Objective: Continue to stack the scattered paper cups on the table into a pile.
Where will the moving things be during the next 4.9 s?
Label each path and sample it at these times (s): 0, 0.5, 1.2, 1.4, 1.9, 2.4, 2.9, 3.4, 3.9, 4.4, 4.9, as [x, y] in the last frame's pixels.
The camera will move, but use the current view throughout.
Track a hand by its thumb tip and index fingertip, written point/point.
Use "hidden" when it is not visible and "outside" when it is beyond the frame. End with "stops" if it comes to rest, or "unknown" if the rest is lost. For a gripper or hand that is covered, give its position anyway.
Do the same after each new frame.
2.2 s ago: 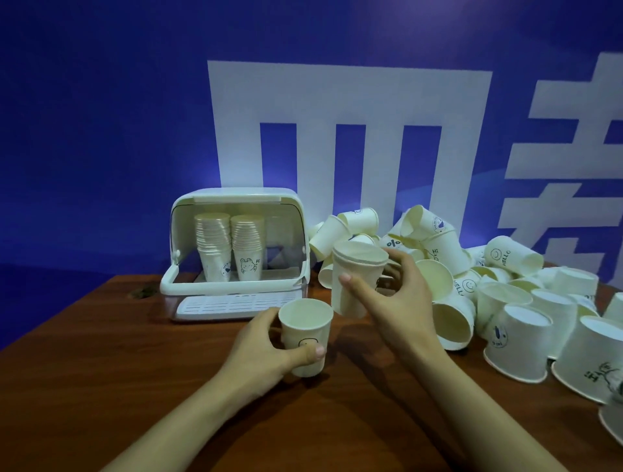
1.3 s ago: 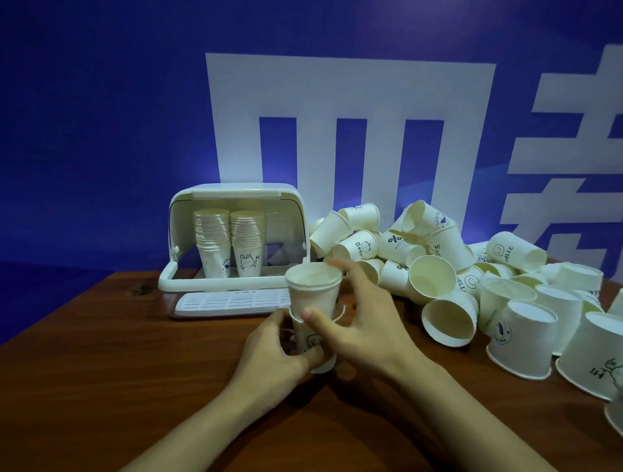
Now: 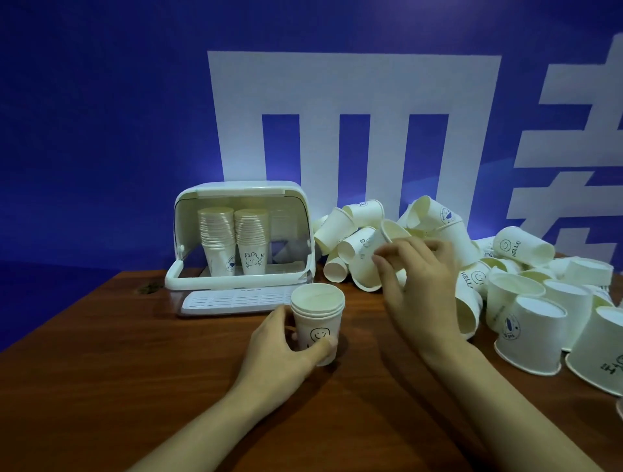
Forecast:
smiley paper cup (base of stack): [317, 329] [319, 335] [318, 327] [319, 325] [320, 327] [323, 331] [320, 333] [325, 324] [324, 318] stops
white printed paper cup: [391, 248] [320, 280] [319, 292] [319, 290] [321, 292] hidden hidden hidden hidden hidden hidden
paper cup with blue logo: [467, 311] [467, 311] [467, 311] [436, 290] [370, 245] [318, 281] [318, 289] [328, 282] [326, 278] [330, 279] [313, 287]
paper cup with percent sign: [409, 274] [409, 274] [409, 274] [409, 274] [409, 274] [409, 274] [409, 274] [409, 274] [409, 274] [394, 268] [355, 231]
left hand: [334, 336]/[311, 310] [333, 338]/[314, 314] [333, 338]/[313, 309] [335, 335]/[315, 307] [336, 336]/[316, 306] [337, 340]/[318, 312] [338, 341]/[318, 312] [348, 344]/[304, 265] [344, 341]/[306, 266] [343, 340]/[307, 265] [346, 344]/[316, 292]
right hand: [382, 257]/[382, 256] [328, 272]/[319, 253] [384, 269]/[389, 270] [429, 314]/[435, 304] [365, 252]/[395, 231] [325, 282]/[352, 240] [323, 289]/[330, 277] [359, 271]/[361, 252] [381, 300]/[409, 248] [374, 286]/[396, 248] [361, 233]/[402, 203]

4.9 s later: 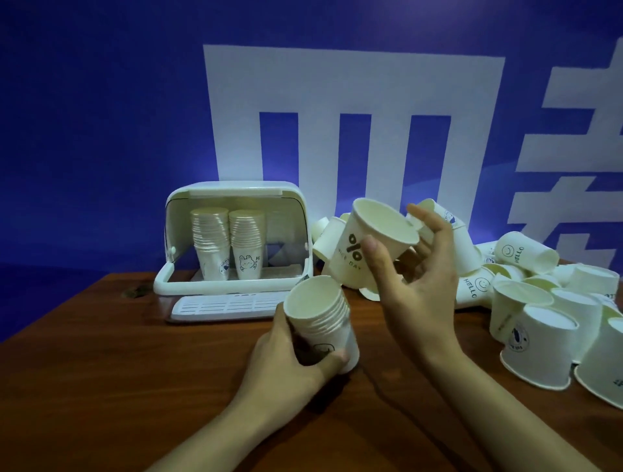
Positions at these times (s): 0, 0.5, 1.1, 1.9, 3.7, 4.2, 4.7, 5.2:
paper cup with percent sign: [370, 243] [314, 287] [315, 286] [316, 285] hidden hidden hidden hidden
white paper cup with small logo: [440, 214] [440, 214] [437, 214] [340, 233] hidden hidden hidden hidden
white paper cup: hidden hidden hidden hidden [279, 227] [313, 265] [320, 280] [321, 281]
paper cup with percent sign: [374, 277] [374, 277] [374, 277] [374, 277] [374, 277] [374, 277] [374, 277] [392, 279]
left hand: [347, 356]/[315, 300] [337, 354]/[319, 321] [337, 344]/[314, 315] [338, 344]/[318, 314] [385, 355]/[361, 318] [339, 343]/[320, 313] [339, 345]/[319, 317] [339, 346]/[319, 319]
right hand: [366, 239]/[408, 208] [318, 291]/[325, 252] [392, 248]/[389, 243] [357, 251]/[345, 249] [258, 312]/[252, 240] [313, 315]/[299, 262] [363, 313]/[376, 288] [383, 294]/[404, 273]

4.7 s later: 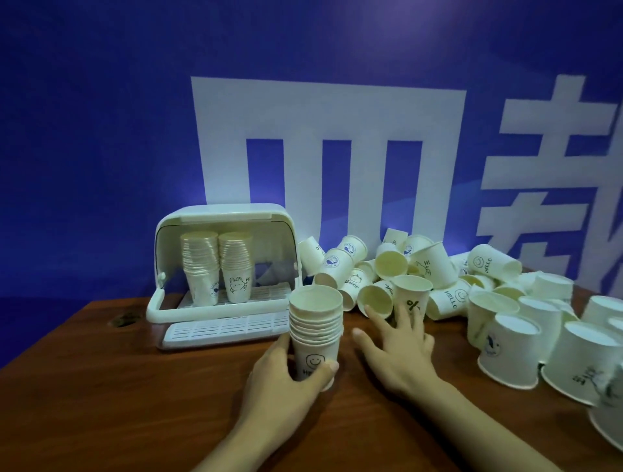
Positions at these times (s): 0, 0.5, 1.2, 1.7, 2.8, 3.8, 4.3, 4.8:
paper cup with percent sign: [376, 300] [385, 299] [357, 286] [336, 311] [336, 310] hidden hidden hidden
paper cup with percent sign: [411, 297] [411, 297] [411, 297] [411, 295] [346, 245] [318, 294] [318, 294] [323, 297]
paper cup with blue logo: [390, 262] [390, 262] [390, 262] [390, 262] hidden [403, 304] [399, 315] [350, 250]
right hand: [355, 329]/[365, 304] [372, 310]/[391, 288] [329, 277]/[378, 225] [385, 305]/[397, 287] [369, 259]/[371, 252] [385, 305]/[409, 292] [397, 325]/[422, 306] [340, 270]/[364, 248]

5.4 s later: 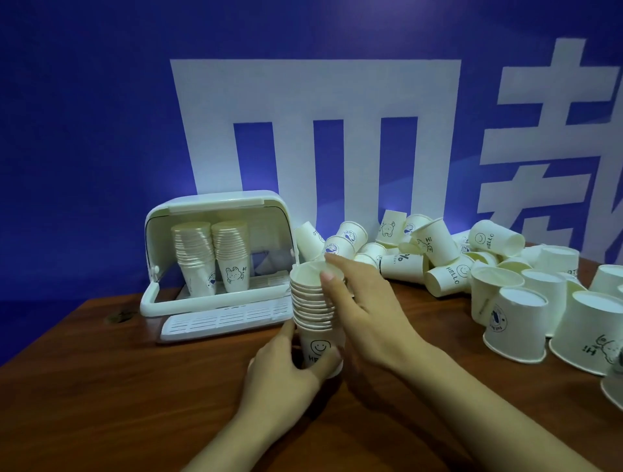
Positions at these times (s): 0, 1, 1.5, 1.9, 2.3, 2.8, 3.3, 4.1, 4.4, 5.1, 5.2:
paper cup with blue logo: [338, 248] [321, 262] [345, 246] [337, 237] [354, 271] [370, 303] [352, 299] [350, 264] [349, 251] [319, 264] [319, 267]
right hand: [328, 267]/[318, 257] [316, 251]/[320, 249] [341, 252]/[346, 243] [346, 233]/[378, 196] [338, 249]/[341, 227] [352, 309]/[381, 285] [353, 302]/[357, 282] [319, 329]/[318, 288] [338, 270]/[349, 254] [323, 270]/[328, 239] [325, 267]/[321, 249]

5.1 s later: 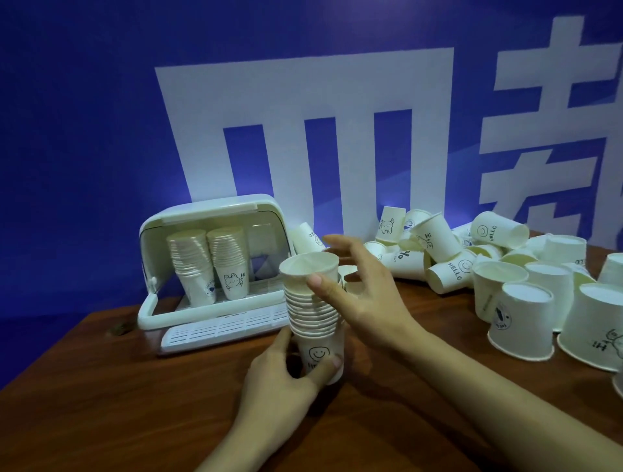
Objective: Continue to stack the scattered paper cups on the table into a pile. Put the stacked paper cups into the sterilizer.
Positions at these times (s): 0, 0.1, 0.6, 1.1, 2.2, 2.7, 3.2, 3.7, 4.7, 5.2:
paper cup with Dear cartoon: hidden hidden hidden hidden [300, 254] [300, 257] [312, 268] [314, 277] hidden hidden
right hand: [314, 277]/[320, 243] [316, 274]/[314, 253] [331, 273]/[317, 264] [344, 267]/[321, 265] [307, 278]/[324, 254] [321, 273]/[333, 216] [325, 264]/[329, 233] [328, 278]/[317, 262] unknown

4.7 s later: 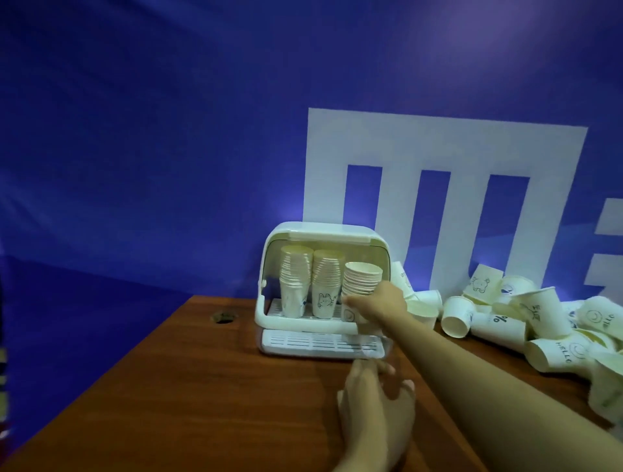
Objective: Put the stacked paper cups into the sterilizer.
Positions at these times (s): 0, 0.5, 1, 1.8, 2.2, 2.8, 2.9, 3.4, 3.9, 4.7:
paper cup with blue whale logo: [422, 313] [422, 313] [425, 332] [432, 376] [410, 380] [410, 375] [410, 376] [410, 375] [408, 378] [409, 389]
paper cup with Dear cartoon: hidden hidden hidden [408, 312] [408, 312] [408, 312] [412, 311] [435, 312] [436, 326] [436, 335]

